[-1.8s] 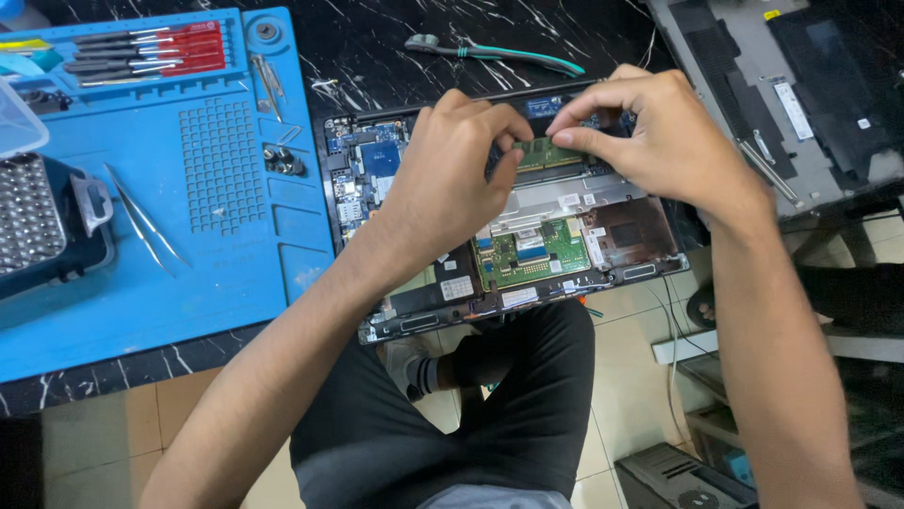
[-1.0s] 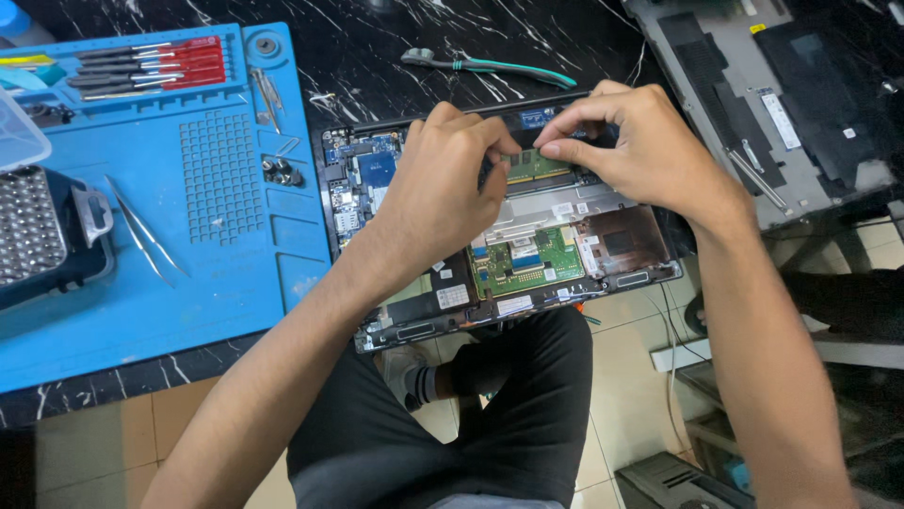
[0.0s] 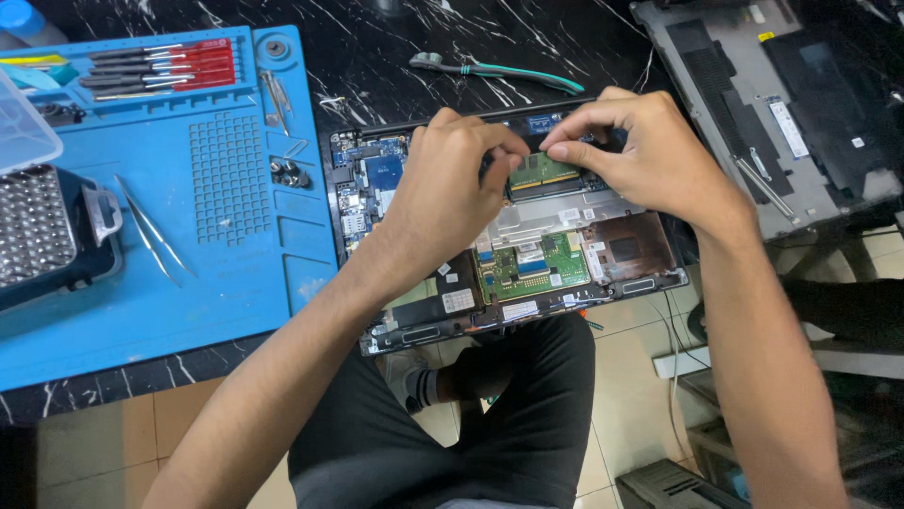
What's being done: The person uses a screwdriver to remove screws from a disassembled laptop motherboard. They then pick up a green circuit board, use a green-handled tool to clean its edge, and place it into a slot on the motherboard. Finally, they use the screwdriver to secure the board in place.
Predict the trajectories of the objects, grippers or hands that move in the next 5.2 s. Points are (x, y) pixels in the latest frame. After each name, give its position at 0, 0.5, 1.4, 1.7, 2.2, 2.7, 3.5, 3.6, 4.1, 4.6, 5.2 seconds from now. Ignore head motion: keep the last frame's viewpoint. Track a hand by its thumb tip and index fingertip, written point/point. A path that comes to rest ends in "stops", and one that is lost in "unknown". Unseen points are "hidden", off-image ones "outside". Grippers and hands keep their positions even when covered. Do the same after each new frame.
white-labelled M.2 SSD: (788, 129) (788, 129) (788, 129) (788, 129) (788, 129) (788, 129) (790, 133) (786, 132) (777, 130) (778, 145) (686, 259)
left hand: (513, 161)/(525, 155) (514, 163)/(525, 160) (540, 196)/(516, 171) (571, 232)/(511, 172) (564, 281)/(564, 219) (679, 322)/(700, 276) (693, 319)/(700, 290) (698, 318)/(703, 287) (672, 292)/(685, 263) (653, 283)/(662, 251) (695, 311)/(665, 277)
right hand: (551, 154)/(544, 147) (549, 159)/(544, 150) (555, 205)/(541, 158) (531, 264)/(538, 164) (582, 284)/(577, 222) (809, 179)/(811, 168) (779, 138)/(801, 130) (780, 137)/(788, 130) (768, 135)/(784, 132) (781, 159)/(806, 140) (691, 268)/(689, 246)

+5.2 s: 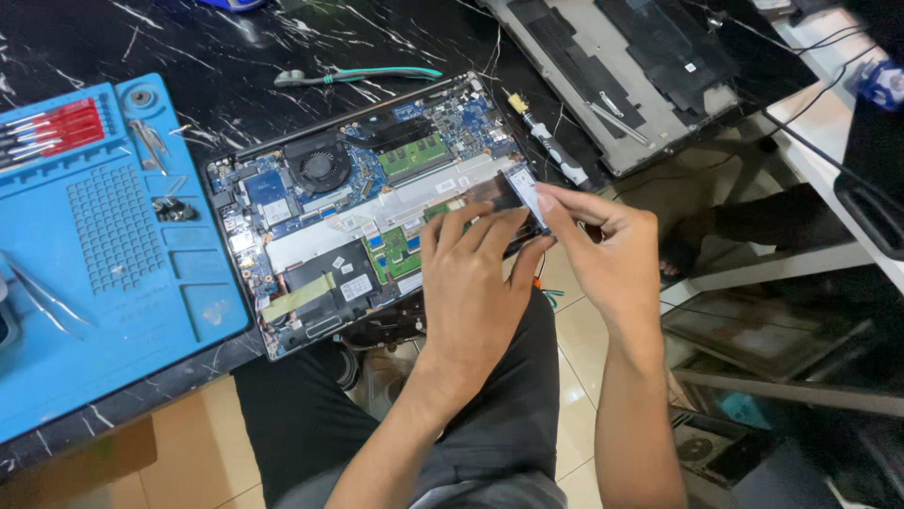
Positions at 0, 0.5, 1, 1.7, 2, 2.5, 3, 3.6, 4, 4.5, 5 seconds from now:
white-labelled M.2 SSD: (530, 195) (532, 192) (545, 181) (638, 99) stops
black and white screwdriver with yellow collar: (541, 133) (541, 133) (541, 133) (541, 133) (541, 133) (548, 132) (649, 114) (552, 172) (532, 167) (508, 149) (484, 122)
long thin metal bracket: (620, 124) (620, 124) (620, 124) (620, 124) (620, 124) (620, 124) (611, 118) (507, 173) (452, 191) (424, 184) (421, 167)
left hand: (551, 239)/(523, 216) (546, 228)/(530, 212) (549, 222)/(540, 205) (585, 225)/(579, 203) (583, 221)/(577, 196) (558, 214)/(549, 194) (572, 213)/(565, 189) (495, 190)/(463, 131) (415, 197)/(399, 178) (387, 196)/(371, 181) (389, 195)/(385, 177)
right hand: (539, 202)/(534, 183) (545, 210)/(539, 179) (563, 202)/(568, 178) (666, 108)/(665, 104) (663, 104)/(667, 101) (546, 142)/(562, 143) (634, 127)/(648, 128) (522, 179)/(523, 183) (494, 188)/(500, 185) (462, 178)/(474, 164) (451, 151)/(461, 142)

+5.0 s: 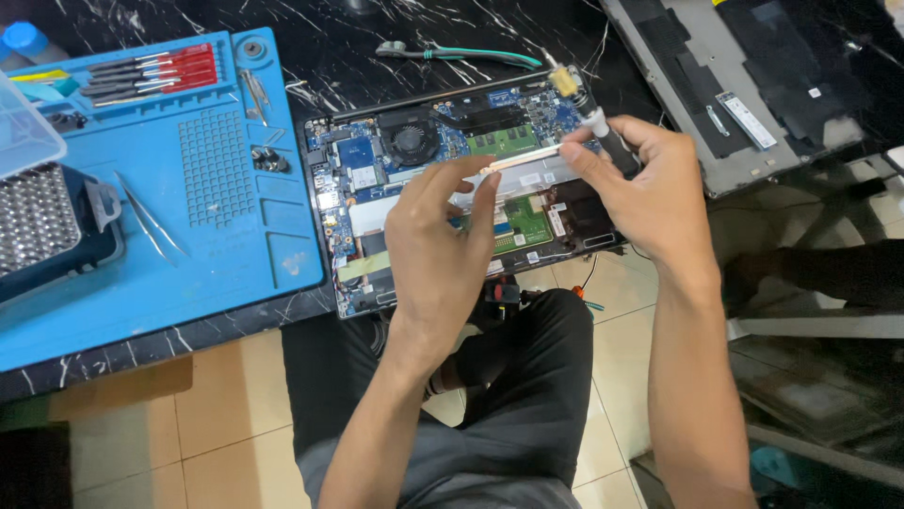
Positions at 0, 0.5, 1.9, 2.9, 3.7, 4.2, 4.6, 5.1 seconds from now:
black and white screwdriver with yellow collar: (595, 122) (557, 135) (567, 136) (599, 128) (601, 123) (642, 112) (625, 118) (615, 122)
long thin metal bracket: (523, 158) (511, 157) (505, 155) (511, 123) (523, 192) (533, 158) (529, 156) (521, 152)
left hand: (491, 182)/(493, 163) (474, 175)/(483, 169) (474, 169)/(464, 172) (507, 181)/(512, 177) (507, 186)/(508, 185) (497, 174)/(503, 172) (500, 176)/(504, 170) (499, 180)/(508, 163)
right hand: (556, 146)/(566, 139) (547, 151)/(554, 145) (555, 155)/(570, 167) (529, 176)/(585, 191) (541, 180)/(609, 182) (574, 138)/(624, 174) (566, 145)/(614, 177) (553, 150)/(601, 182)

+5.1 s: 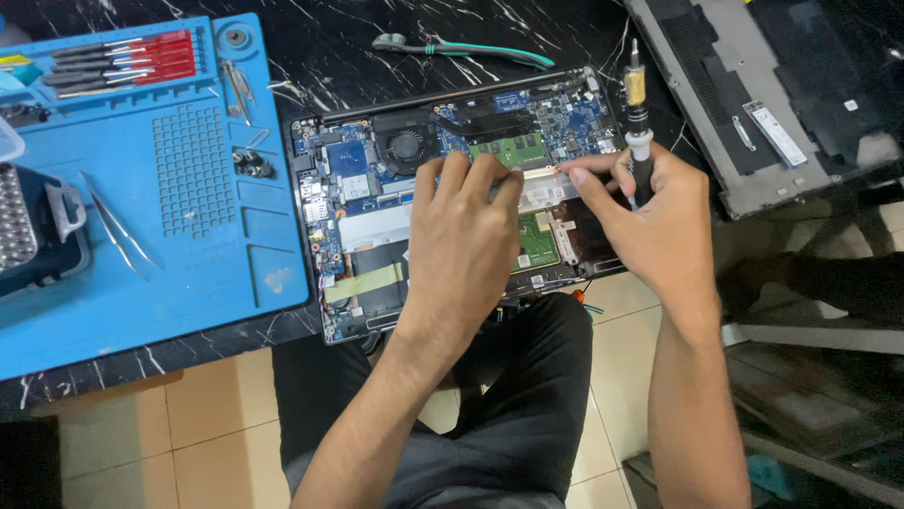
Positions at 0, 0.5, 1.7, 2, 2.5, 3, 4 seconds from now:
black and white screwdriver with yellow collar: (638, 143) (659, 165) (575, 249) (597, 249) (595, 255) stops
long thin metal bracket: (531, 173) (518, 177) (525, 196) stops
left hand: (504, 198)/(515, 181) (543, 176)/(525, 146) (501, 207)/(521, 203) (469, 185)/(478, 184) (515, 220)/(501, 210) (536, 241)/(561, 236) (523, 249)/(545, 248)
right hand: (566, 169)/(618, 209) (595, 175)/(656, 225) (576, 254)/(580, 302) (595, 256)/(603, 297) (588, 265)/(586, 299) (590, 268)/(572, 285) (581, 274)/(596, 284)

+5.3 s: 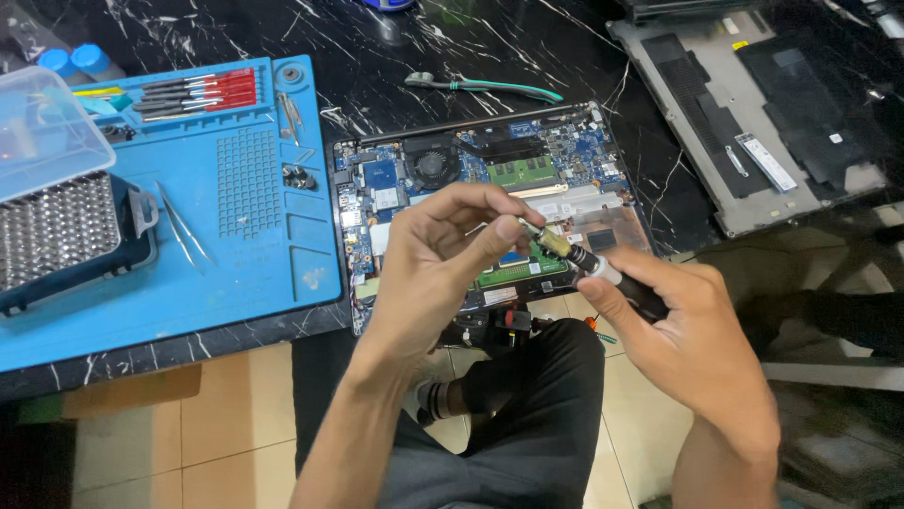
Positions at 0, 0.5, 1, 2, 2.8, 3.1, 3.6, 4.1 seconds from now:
black and white screwdriver with yellow collar: (605, 273) (607, 273) (639, 204) (663, 152) (655, 150) (654, 150) (658, 148) (682, 140)
long thin metal bracket: (533, 192) (533, 192) (533, 192) (549, 171) (554, 170) (552, 169) (550, 170) (559, 156)
left hand: (518, 223)/(521, 213) (527, 227)/(531, 215) (533, 224)/(543, 195) (519, 195)/(527, 197) (525, 197)/(531, 186) (527, 193)/(529, 188) (521, 203)/(531, 183) (526, 179)/(536, 172)
right hand: (588, 283)/(600, 294) (589, 278)/(616, 308) (632, 225)/(653, 206) (665, 161)/(711, 146) (680, 140)/(740, 106) (679, 138)/(741, 106) (683, 139)/(746, 109) (719, 125)/(787, 108)

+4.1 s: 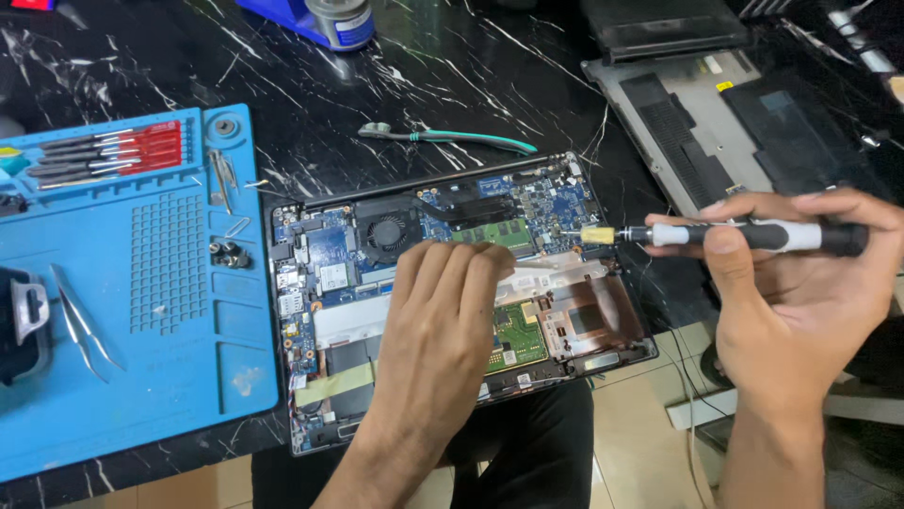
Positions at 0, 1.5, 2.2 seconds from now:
black and white screwdriver with yellow collar: (675, 235) (617, 248) (603, 248)
long thin metal bracket: (527, 264) (478, 291) (486, 309)
left hand: (492, 271)/(503, 266) (493, 289)/(482, 280) (500, 309)/(496, 298)
right hand: (720, 222)/(805, 210) (649, 280)/(687, 302) (642, 276)/(605, 242)

